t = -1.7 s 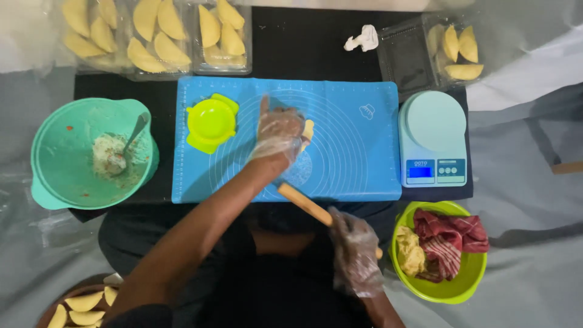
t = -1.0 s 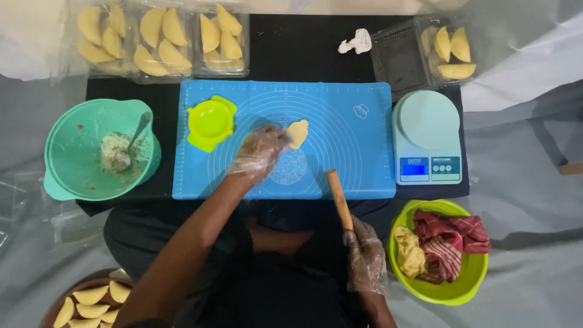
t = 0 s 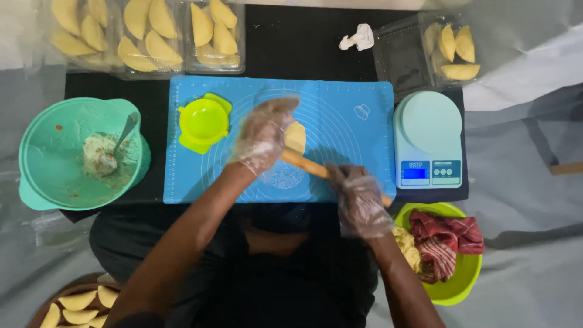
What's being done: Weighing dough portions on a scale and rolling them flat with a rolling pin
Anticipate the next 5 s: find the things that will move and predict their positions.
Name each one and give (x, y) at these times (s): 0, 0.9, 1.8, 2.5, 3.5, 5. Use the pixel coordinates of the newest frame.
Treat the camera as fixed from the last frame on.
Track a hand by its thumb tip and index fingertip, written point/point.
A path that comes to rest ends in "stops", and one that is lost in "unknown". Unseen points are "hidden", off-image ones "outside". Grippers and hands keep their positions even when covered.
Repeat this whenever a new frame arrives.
wooden rolling pin: (331, 175) (321, 142) (317, 115) (323, 103) (301, 157) (321, 152)
flattened piece of yellow dough: (294, 139) (292, 130) (287, 120) (292, 124) (297, 140) (302, 126)
left hand: (298, 121)/(302, 104) (298, 134)/(278, 91) (295, 132)/(272, 98) (290, 139)/(276, 103) (321, 116)/(336, 87) (304, 117)/(305, 87)
right hand: (337, 185)/(335, 164) (308, 139)/(312, 87) (311, 89)/(314, 57) (337, 44)/(334, 20) (297, 177)/(307, 149) (318, 163)/(318, 148)

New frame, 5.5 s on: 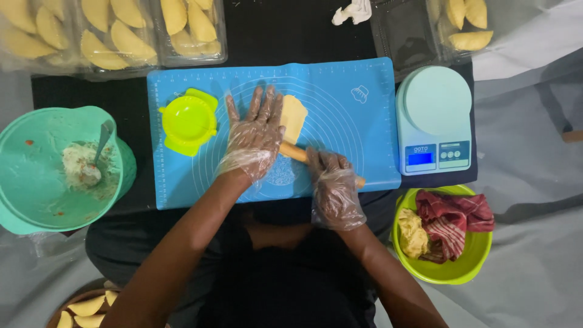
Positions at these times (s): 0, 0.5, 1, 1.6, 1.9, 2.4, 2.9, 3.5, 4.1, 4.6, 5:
wooden rolling pin: (312, 159) (306, 179) (301, 200) (303, 181) (308, 181) (326, 182) (304, 177) (330, 186) (322, 170) (285, 160) (296, 167)
flattened piece of yellow dough: (291, 123) (287, 128) (296, 135) (296, 121) (296, 115) (298, 129) (297, 126) (297, 121) (293, 135) (292, 123) (289, 122)
left hand: (284, 127)/(282, 96) (272, 153)/(269, 120) (297, 122)/(301, 95) (327, 127)/(345, 92) (342, 135)/(354, 93) (297, 128)/(299, 91) (317, 120)/(325, 86) (366, 128)/(378, 91) (311, 100)/(313, 69) (289, 100)/(293, 70) (273, 113)/(272, 80)
right hand: (307, 168)/(309, 153) (306, 191)/(302, 172) (298, 219)/(298, 202) (289, 207)/(283, 221) (292, 209)/(287, 221) (313, 211)/(299, 213) (294, 196)/(288, 206) (321, 205)/(313, 215) (321, 190)/(329, 168) (277, 180)/(289, 157) (299, 181)/(300, 154)

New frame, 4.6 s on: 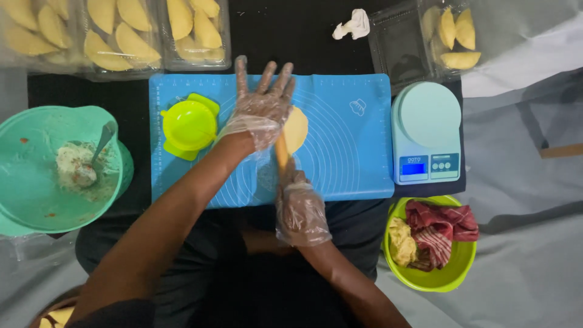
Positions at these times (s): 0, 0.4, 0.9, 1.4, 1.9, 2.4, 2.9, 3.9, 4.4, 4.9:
wooden rolling pin: (285, 168) (296, 175) (310, 150) (304, 171) (348, 139) (357, 137) (357, 137) (302, 169) (320, 166) (341, 156)
flattened piece of yellow dough: (292, 132) (289, 131) (289, 131) (285, 136) (290, 139) (290, 147) (282, 136) (290, 152) (303, 149) (296, 147)
left hand: (291, 110)/(294, 82) (274, 121)/(274, 90) (281, 128)/(270, 97) (271, 161)/(262, 130) (284, 118)/(277, 111) (291, 128)/(291, 121) (277, 157)/(287, 155) (320, 121)/(335, 88) (352, 121)/(365, 84) (295, 128)/(293, 101)
right hand: (275, 187)/(288, 165) (297, 188)/(299, 163) (305, 154)/(308, 142) (317, 182)/(311, 168) (355, 167)/(363, 144) (293, 135)/(296, 112) (336, 147)/(336, 150) (332, 181)/(307, 153) (346, 183)/(331, 157) (343, 181)/(349, 166)

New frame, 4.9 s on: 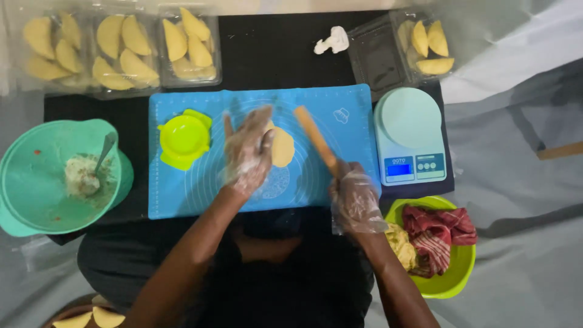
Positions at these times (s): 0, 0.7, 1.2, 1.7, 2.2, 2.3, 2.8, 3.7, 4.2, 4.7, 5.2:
wooden rolling pin: (328, 157) (290, 166) (282, 178) (284, 189) (327, 144) (327, 144) (327, 144) (302, 158) (316, 148) (329, 136) (316, 150)
flattened piece of yellow dough: (280, 146) (271, 147) (264, 149) (266, 154) (266, 154) (266, 152) (275, 156) (285, 150) (289, 147) (288, 143) (293, 142)
left hand: (278, 128)/(274, 103) (271, 134)/(272, 104) (257, 152)/(259, 123) (240, 177)/(223, 150) (275, 174)/(275, 170) (273, 168)/(272, 166) (268, 138)/(270, 136) (301, 118)/(306, 82) (324, 104)/(328, 68) (324, 79)/(322, 48) (303, 103)/(300, 69)
right hand: (331, 180)/(336, 166) (296, 178)/(298, 164) (281, 191)/(279, 177) (296, 194)/(295, 190) (295, 170)/(292, 153) (279, 172)/(276, 158) (285, 148)/(287, 139) (312, 169)/(302, 143) (324, 157)/(320, 131) (327, 147)/(332, 134) (303, 144)/(312, 132)

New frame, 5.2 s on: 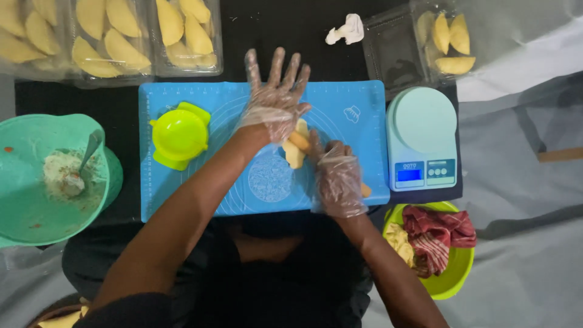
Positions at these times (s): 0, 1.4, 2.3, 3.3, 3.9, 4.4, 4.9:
wooden rolling pin: (321, 157) (336, 123) (338, 117) (313, 160) (322, 131) (327, 120) (313, 168)
flattened piece of yellow dough: (295, 144) (290, 134) (283, 88) (289, 154) (290, 148) (291, 145) (293, 154)
left hand: (309, 104)/(307, 66) (290, 162)/(297, 156) (284, 91)/(282, 84) (290, 134)/(284, 105) (301, 86)/(302, 50) (310, 65)/(308, 25) (312, 118)/(319, 87)
right hand: (306, 148)/(316, 135) (329, 130)/(350, 112) (295, 96)/(298, 101) (306, 160)/(305, 140) (315, 111)/(327, 67) (326, 103)/(338, 76) (312, 174)/(321, 168)

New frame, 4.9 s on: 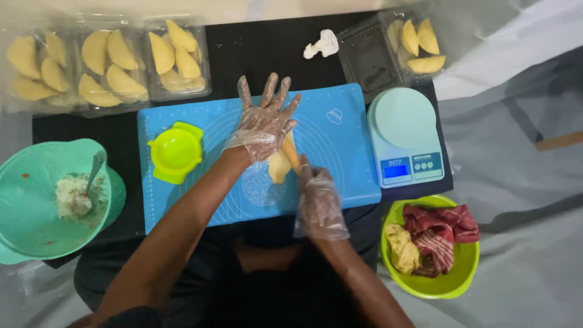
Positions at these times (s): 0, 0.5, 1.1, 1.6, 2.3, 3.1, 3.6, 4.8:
wooden rolling pin: (298, 166) (315, 159) (293, 173) (318, 160) (285, 173) (256, 179) (230, 197) (242, 190)
flattened piece of yellow dough: (281, 157) (285, 156) (284, 152) (289, 158) (273, 153) (258, 150) (248, 149) (246, 153)
left hand: (295, 122)/(300, 94) (331, 115)/(346, 86) (302, 128)/(304, 95) (347, 117)/(363, 85) (287, 228)/(296, 226) (279, 218)/(287, 217) (271, 224)/(275, 229) (268, 224)/(273, 224)
right hand: (300, 173)/(309, 168) (330, 178)/(319, 151) (299, 191)/(298, 163) (322, 179)/(324, 153) (303, 178)/(312, 166) (239, 141)/(227, 103) (213, 132)/(201, 88) (233, 120)/(246, 86)

